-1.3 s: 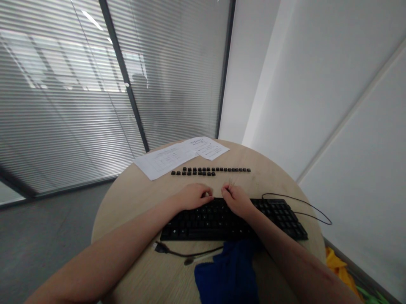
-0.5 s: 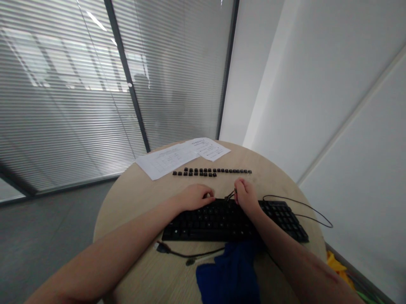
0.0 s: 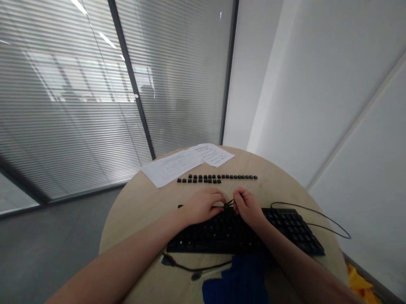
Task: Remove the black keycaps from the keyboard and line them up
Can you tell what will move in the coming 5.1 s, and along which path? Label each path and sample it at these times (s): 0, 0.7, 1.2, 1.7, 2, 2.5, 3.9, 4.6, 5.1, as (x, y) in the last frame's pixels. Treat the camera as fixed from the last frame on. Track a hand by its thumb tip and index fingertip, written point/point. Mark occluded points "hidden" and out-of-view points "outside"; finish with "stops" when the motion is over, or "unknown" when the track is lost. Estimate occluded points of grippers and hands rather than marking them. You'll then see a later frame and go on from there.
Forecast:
wire keycap puller: (231, 202) (229, 203) (233, 198) (240, 193) (243, 189) (243, 190) (240, 204) (240, 206) (240, 208)
black keycap: (226, 205) (224, 206) (220, 202) (225, 184) stops
left hand: (222, 209)/(226, 206) (221, 211)/(223, 209) (216, 206)/(220, 203) (222, 186)/(225, 183) (223, 182)/(226, 181) (222, 183)/(224, 181) (218, 204)/(209, 206) stops
right hand: (233, 193)/(233, 201) (231, 194)/(230, 202) (235, 190)/(234, 197) (243, 183)/(240, 189) (247, 181)/(244, 187) (247, 181)/(244, 187) (238, 191)/(240, 200) (235, 193)/(240, 203) (234, 194)/(238, 203)

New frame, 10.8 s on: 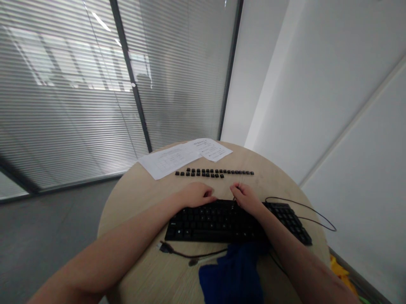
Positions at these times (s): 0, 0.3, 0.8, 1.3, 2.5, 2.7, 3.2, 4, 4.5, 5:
left hand: (216, 199)/(206, 200) (216, 197)/(206, 200) (216, 197)/(206, 200) (216, 197)/(207, 200) (215, 197)/(206, 199) (215, 197)/(207, 199) (215, 196)/(206, 199) (216, 197)/(214, 196) (222, 202)/(224, 200) (219, 205)/(223, 202)
right hand: (230, 187)/(232, 194) (230, 188)/(232, 195) (230, 188)/(232, 194) (230, 187)/(233, 195) (228, 195)/(233, 203) (226, 196)/(231, 204) (228, 194)/(234, 203) (234, 187)/(238, 197) (230, 190)/(232, 198) (229, 191)/(230, 201)

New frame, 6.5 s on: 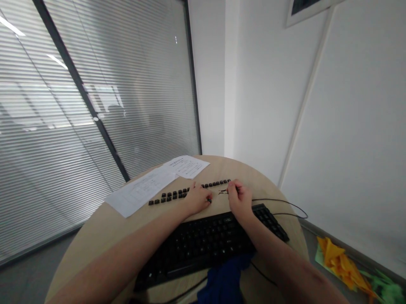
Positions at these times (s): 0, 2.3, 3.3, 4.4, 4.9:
wire keycap puller: (224, 192) (222, 193) (220, 195) (218, 198) (218, 198)
left hand: (208, 203)/(210, 202) (219, 203)/(217, 195) (218, 208)/(214, 201) unknown
right hand: (230, 183)/(229, 194) (225, 184)/(224, 194) (224, 186)/(223, 195) (220, 189)/(219, 197) (219, 189)/(218, 197)

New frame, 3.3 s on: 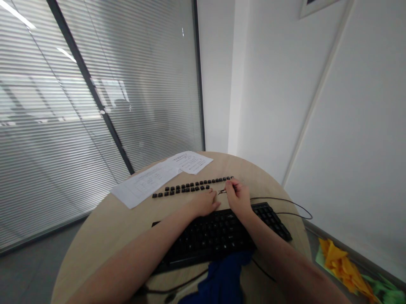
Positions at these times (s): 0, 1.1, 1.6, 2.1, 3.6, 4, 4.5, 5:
wire keycap puller: (223, 191) (221, 193) (221, 194) (221, 193) (220, 212) (217, 207) stops
right hand: (227, 182)/(226, 191) (223, 185)/(221, 193) (222, 185)/(221, 193) (224, 184)/(223, 193) (214, 204)/(222, 212) (211, 211)/(219, 218) (207, 215)/(216, 221) (208, 213)/(217, 219)

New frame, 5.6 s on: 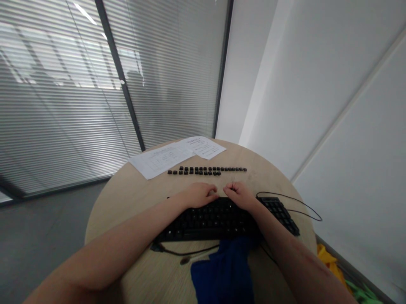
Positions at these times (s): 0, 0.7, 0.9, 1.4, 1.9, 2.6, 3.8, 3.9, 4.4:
right hand: (224, 190)/(232, 198) (221, 197)/(230, 204) (221, 199)/(232, 205) (221, 199)/(231, 206) (221, 196)/(228, 203) (221, 194)/(226, 201) stops

